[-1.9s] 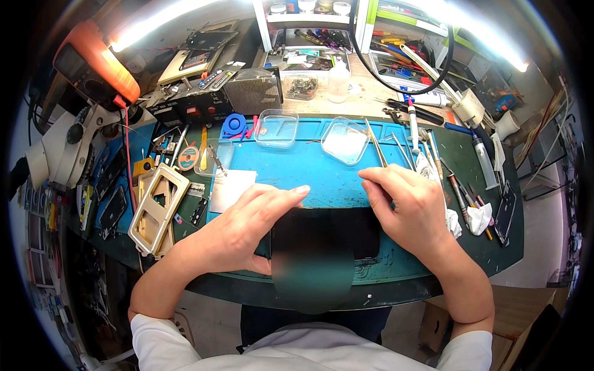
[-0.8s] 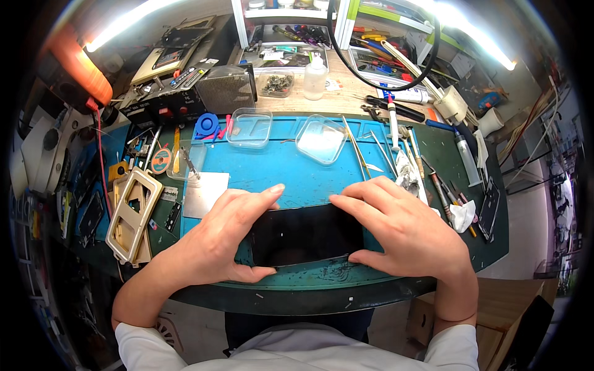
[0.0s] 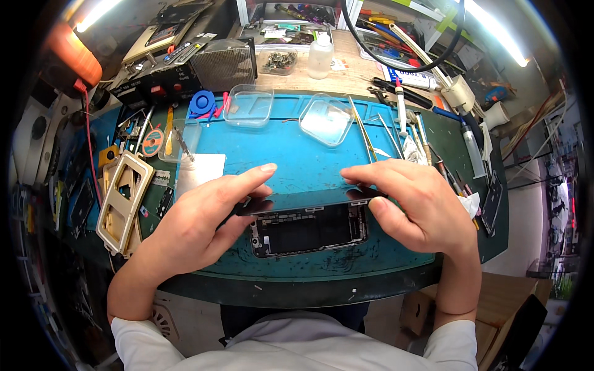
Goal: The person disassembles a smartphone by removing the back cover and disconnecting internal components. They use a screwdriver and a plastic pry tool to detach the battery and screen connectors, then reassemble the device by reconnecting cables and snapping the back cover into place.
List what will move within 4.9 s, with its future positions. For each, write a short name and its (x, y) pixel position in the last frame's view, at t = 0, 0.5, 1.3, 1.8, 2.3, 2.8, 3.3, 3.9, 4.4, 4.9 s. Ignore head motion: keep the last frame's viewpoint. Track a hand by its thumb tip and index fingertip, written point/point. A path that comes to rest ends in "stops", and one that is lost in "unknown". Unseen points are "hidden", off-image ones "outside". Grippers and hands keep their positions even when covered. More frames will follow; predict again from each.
smartphone body with battery: (310, 232) (310, 232) (310, 232) (310, 232) (310, 232) (310, 232) (310, 232) (310, 232) (316, 222) (292, 254)
black smartphone display panel: (309, 199) (309, 181) (309, 182) (310, 181) (314, 182) (314, 219) (307, 219) (307, 219) (316, 218) (292, 250)
white multi-head charging cable: hidden hidden hidden hidden hidden (567, 160) (567, 160) (545, 151) (536, 147) (498, 226)
left hand: (244, 222)/(272, 168) (242, 196)/(262, 155) (246, 199)/(263, 153) (246, 198)/(265, 153) (244, 195)/(258, 162) (245, 248)/(267, 194) (246, 249)/(266, 175) (252, 251)/(268, 172) (265, 252)/(282, 170) (241, 263)/(284, 185)
right hand: (379, 205)/(355, 175) (402, 170)/(398, 156) (328, 242)/(313, 222) (335, 247)/(313, 221) (327, 306)/(309, 292) (527, 179)/(515, 168) unknown

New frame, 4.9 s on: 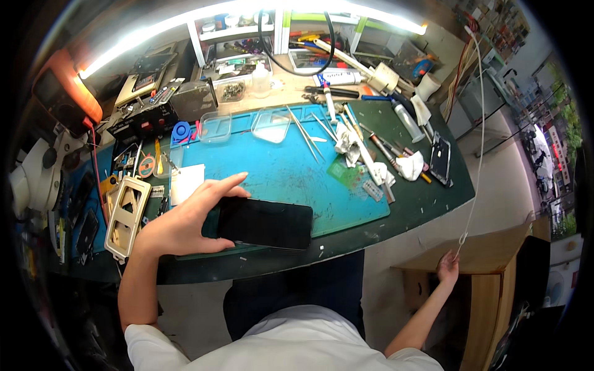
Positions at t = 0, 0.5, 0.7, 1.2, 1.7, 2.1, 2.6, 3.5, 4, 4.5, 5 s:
white multi-head charging cable: (477, 185) (471, 207) (480, 222) (457, 214) (430, 237) (428, 233) (464, 217) (452, 215) stops
left hand: (228, 247)/(246, 173) (219, 246)/(238, 173) (221, 246)/(241, 174) (215, 243)/(224, 168) (223, 239)/(191, 184) (224, 242)/(188, 185) (227, 241)/(189, 184) (228, 236)/(188, 184) (231, 237)/(197, 185) (211, 225)/(196, 188) (205, 225)/(200, 186)
right hand: (456, 259)/(456, 253) (427, 329)/(426, 331) (449, 337)/(450, 335) (360, 261)/(362, 254) (329, 247)/(337, 243) (326, 242)/(334, 238) (318, 242)/(325, 240) (340, 195)/(343, 186) (349, 194)/(352, 190) (350, 193)/(354, 187) (289, 258)/(282, 208)

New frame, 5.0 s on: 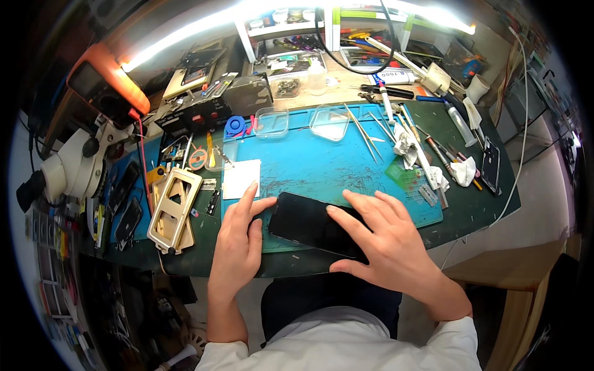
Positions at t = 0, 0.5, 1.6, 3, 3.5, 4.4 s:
smartphone body with battery: (316, 227) (314, 222) (322, 219) (330, 225) (318, 230) (322, 216)
black smartphone display panel: (316, 225) (314, 220) (321, 217) (329, 224) (318, 227) (321, 212)
left hand: (257, 222)/(255, 183) (261, 225)/(253, 187) (277, 233)/(283, 228) (275, 249)/(270, 228) (299, 259)/(290, 196) (304, 250)/(285, 186)
right hand: (341, 260)/(340, 209) (339, 253)/(340, 201) (336, 252)/(358, 205) (357, 250)/(345, 187) (380, 235)/(375, 209) (389, 206)/(374, 199)

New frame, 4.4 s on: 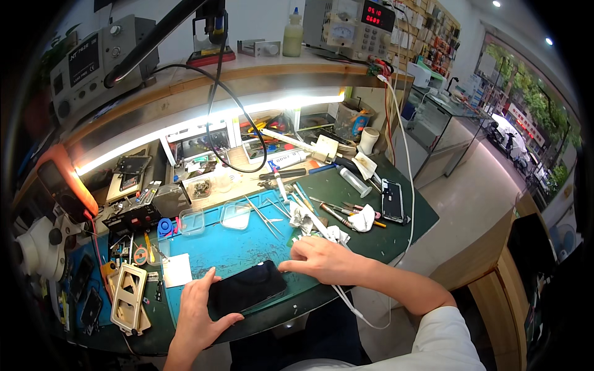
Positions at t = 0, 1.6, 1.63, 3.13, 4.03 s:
black smartphone display panel: (247, 287) (235, 259) stops
white multi-head charging cable: (407, 250) (382, 207) stops
long metal tweezers: (264, 217) (327, 229) (330, 232) (247, 287) (247, 287)
left hand: (242, 320)/(212, 271) (209, 276)/(209, 249) (210, 276)/(210, 250) (210, 281)/(210, 246) (211, 280)/(212, 246)
right hand: (301, 269)/(286, 267) (314, 234)/(314, 225) (318, 239)/(316, 228) (263, 287)/(258, 283) (262, 288)/(259, 283)

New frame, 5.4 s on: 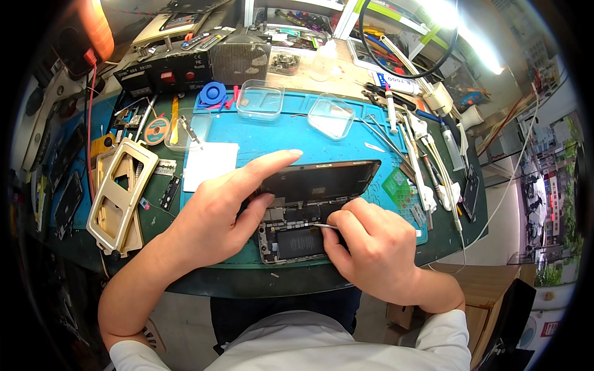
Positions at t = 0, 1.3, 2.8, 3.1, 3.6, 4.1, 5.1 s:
black smartphone display panel: (318, 182) (319, 182) (317, 179) (306, 186) (315, 193) (303, 200) (299, 198)
long metal tweezers: (325, 225) (325, 225) (332, 217) (365, 221) (346, 241) (324, 249) (321, 244)
left hand: (263, 199)/(296, 152) (263, 199)/(295, 151) (262, 200)/(289, 153) (259, 186)/(277, 153) (249, 188)/(276, 153) (268, 209)/(278, 193) (267, 207)/(274, 192)
right hand: (333, 230)/(339, 227) (330, 230)/(339, 231) (326, 223)/(334, 211) (334, 214)/(346, 182) (336, 209)/(342, 200) (322, 218)/(322, 211) (317, 218)/(319, 207)

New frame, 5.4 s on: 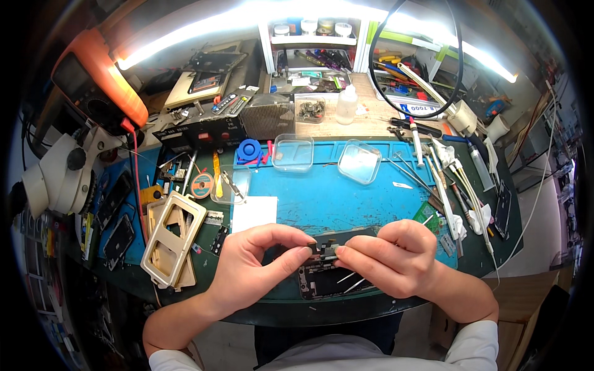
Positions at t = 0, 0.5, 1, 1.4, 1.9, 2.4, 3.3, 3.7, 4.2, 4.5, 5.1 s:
black smartphone display panel: (329, 247) (381, 185) (437, 155) (440, 160) stops
long metal tweezers: (351, 282) (414, 232) (446, 191) (444, 186) (439, 188) (437, 190) (441, 194) (442, 194) (440, 198) (445, 209) hidden
spare black phone screen with flex cables: (119, 238) (119, 238) (119, 238) (119, 238) (119, 238) (119, 238) (119, 238) (119, 238) (120, 242) (111, 253) (283, 317)
left hand: (302, 255)/(307, 243) (276, 236)/(273, 195) (234, 329)/(224, 315) (105, 226)/(89, 211) (118, 221)/(99, 197) (112, 223)/(89, 198) (117, 214)/(102, 194) (115, 207)/(100, 193) (125, 265)/(105, 229) (113, 271)/(106, 248) (207, 293)/(255, 303)
right hand: (348, 258)/(350, 251) (407, 203)/(413, 197) (452, 174)/(455, 172) (458, 182)/(462, 176) (456, 198)/(455, 183) (452, 201)/(450, 185) (456, 203)/(455, 192) (457, 202)/(456, 192) (452, 206)/(450, 193) (449, 215)/(443, 198) (321, 332)/(310, 290)

